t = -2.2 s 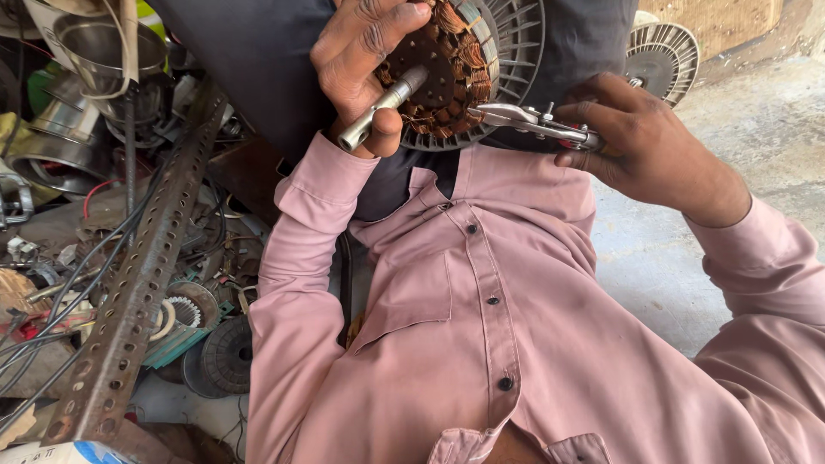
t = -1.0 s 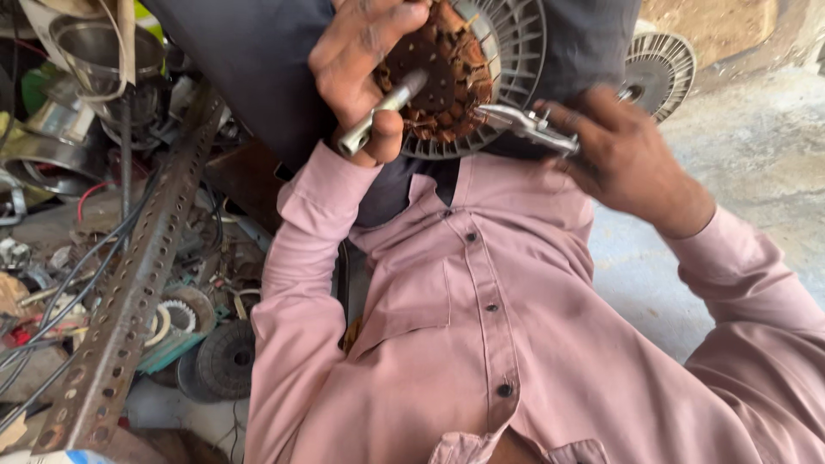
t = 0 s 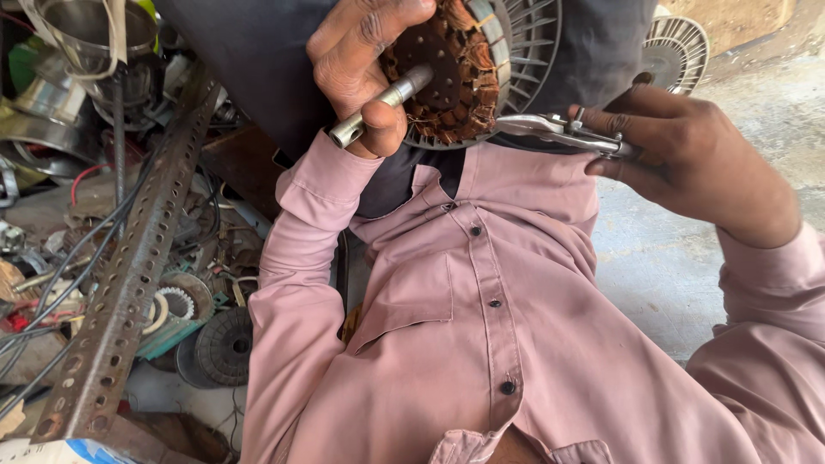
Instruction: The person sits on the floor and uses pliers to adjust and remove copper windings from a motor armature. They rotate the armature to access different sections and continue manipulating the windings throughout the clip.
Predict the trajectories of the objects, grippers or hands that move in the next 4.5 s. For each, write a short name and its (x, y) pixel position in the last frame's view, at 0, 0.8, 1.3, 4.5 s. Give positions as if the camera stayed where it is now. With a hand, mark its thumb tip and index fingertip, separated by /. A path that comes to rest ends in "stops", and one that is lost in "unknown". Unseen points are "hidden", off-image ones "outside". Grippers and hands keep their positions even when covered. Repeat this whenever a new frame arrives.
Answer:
copper-wound motor armature: (436, 72) (455, 50) (467, 49) hidden
round spoked fan cover: (472, 54) (473, 35) stops
metal snips with red and yellow handles: (570, 131) (589, 86) (600, 71) (577, 65)
left hand: (372, 115)/outside (471, 128)/(498, 3) outside unknown
right hand: (601, 173)/(586, 113) (583, 133)/(594, 104) (586, 115)/(596, 92) (590, 100)/(613, 41)

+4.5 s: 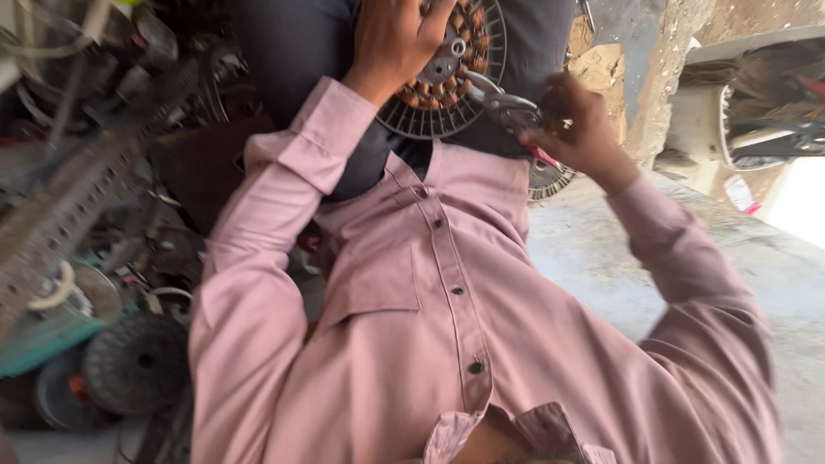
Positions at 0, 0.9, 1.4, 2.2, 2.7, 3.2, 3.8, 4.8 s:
copper-wound motor armature: hidden (450, 71) (452, 65) (455, 54) (452, 55) (454, 56) (453, 68) (449, 69)
metal snips with red and yellow handles: (513, 112) (530, 131) (516, 139) (523, 121) (516, 127) (544, 136) (542, 126) (527, 124)
right hand: (524, 138)/(536, 96) (550, 169)/(542, 158) (509, 149)/(523, 150) (533, 158)/(541, 146) (519, 160)/(523, 159) (549, 171)/(548, 161) (553, 158)/(558, 151) (531, 160)/(522, 141)

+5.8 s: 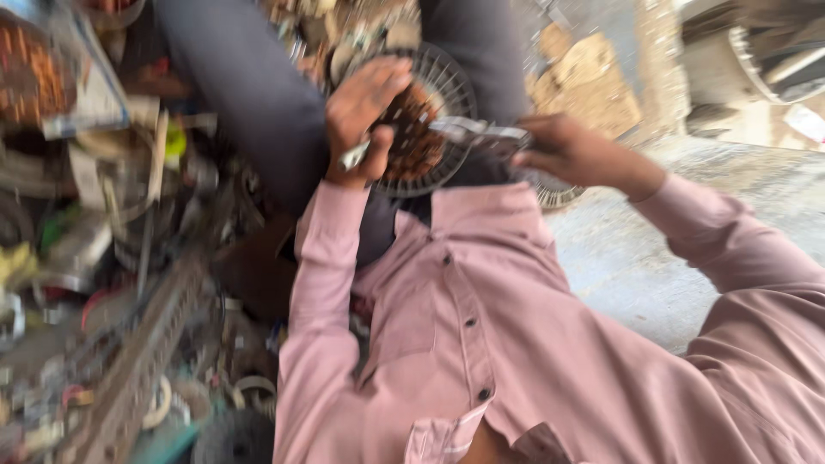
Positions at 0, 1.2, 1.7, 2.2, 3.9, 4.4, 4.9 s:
copper-wound motor armature: (405, 133) (407, 123) (412, 136) (418, 126) (436, 146) stops
metal snips with red and yellow handles: (490, 134) (526, 133) hidden hidden hidden hidden hidden
left hand: (387, 130)/(407, 74) (396, 107)/(402, 59) (450, 121)/(423, 71) (472, 140)/(466, 114) outside outside outside
right hand: (512, 161)/(506, 151) (560, 153)/(548, 137) unknown

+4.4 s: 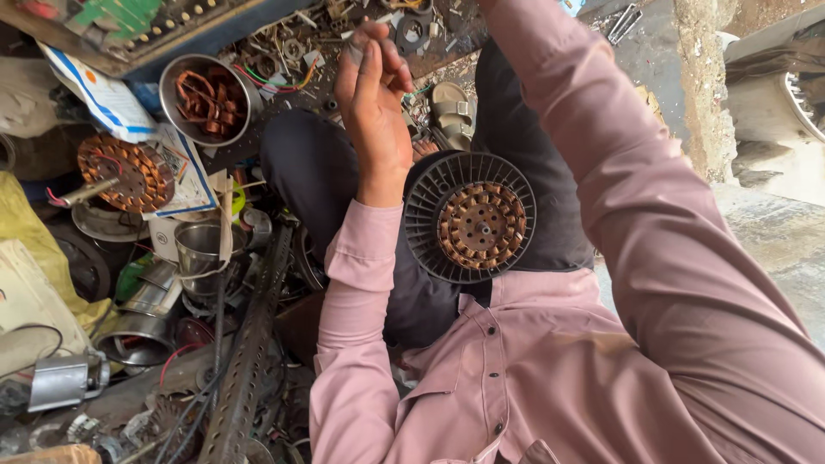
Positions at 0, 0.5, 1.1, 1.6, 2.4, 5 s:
blue-handled long-nose pliers: hidden hidden hidden hidden (487, 198) (505, 223)
left hand: (370, 50)/(383, 33) (388, 50)/(401, 40) (399, 65)/(404, 50) (415, 75)/(419, 55) (483, 179)/(534, 137) unknown

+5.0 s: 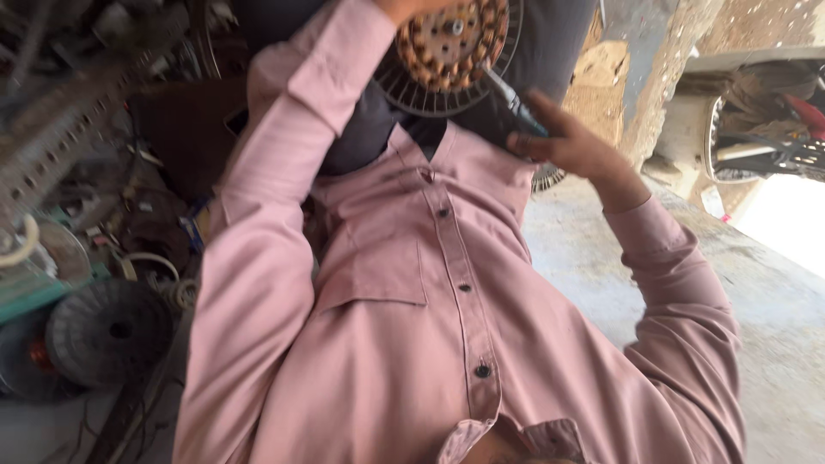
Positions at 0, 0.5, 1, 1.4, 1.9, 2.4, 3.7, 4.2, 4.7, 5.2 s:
copper-wound motor armature: hidden hidden (434, 43) (442, 41) (450, 52) (395, 4) (395, 4) (395, 4) outside (391, 7)
blue-handled long-nose pliers: (513, 102) (501, 121) (491, 99) (501, 97) (611, 13) outside (592, 35) (483, 96) (463, 107) (447, 99)
right hand: (515, 144)/(515, 116) (515, 179)/(495, 147) (499, 165)/(495, 141) (519, 131)/(524, 114) (573, 87)/(589, 25) outside (577, 114)/(557, 66) (500, 152)/(468, 117) (494, 159)/(464, 134) (453, 139)/(457, 116)

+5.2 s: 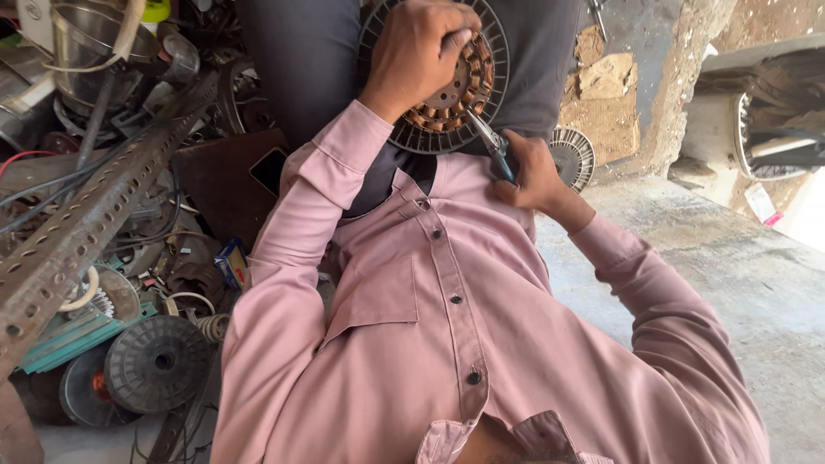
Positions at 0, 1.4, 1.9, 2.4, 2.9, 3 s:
copper-wound motor armature: (441, 79) (464, 70) (464, 70) (457, 75) (451, 79) (451, 84)
blue-handled long-nose pliers: (494, 143) (534, 137) (511, 158) (504, 143) (490, 131) (495, 133)
left hand: (470, 28)/(471, 26) outside unknown
right hand: (504, 178)/(505, 157) (549, 193)/(524, 168) (534, 200)/(512, 184) (523, 183)/(505, 168) (501, 165)/(509, 152) (515, 153)/(522, 139)

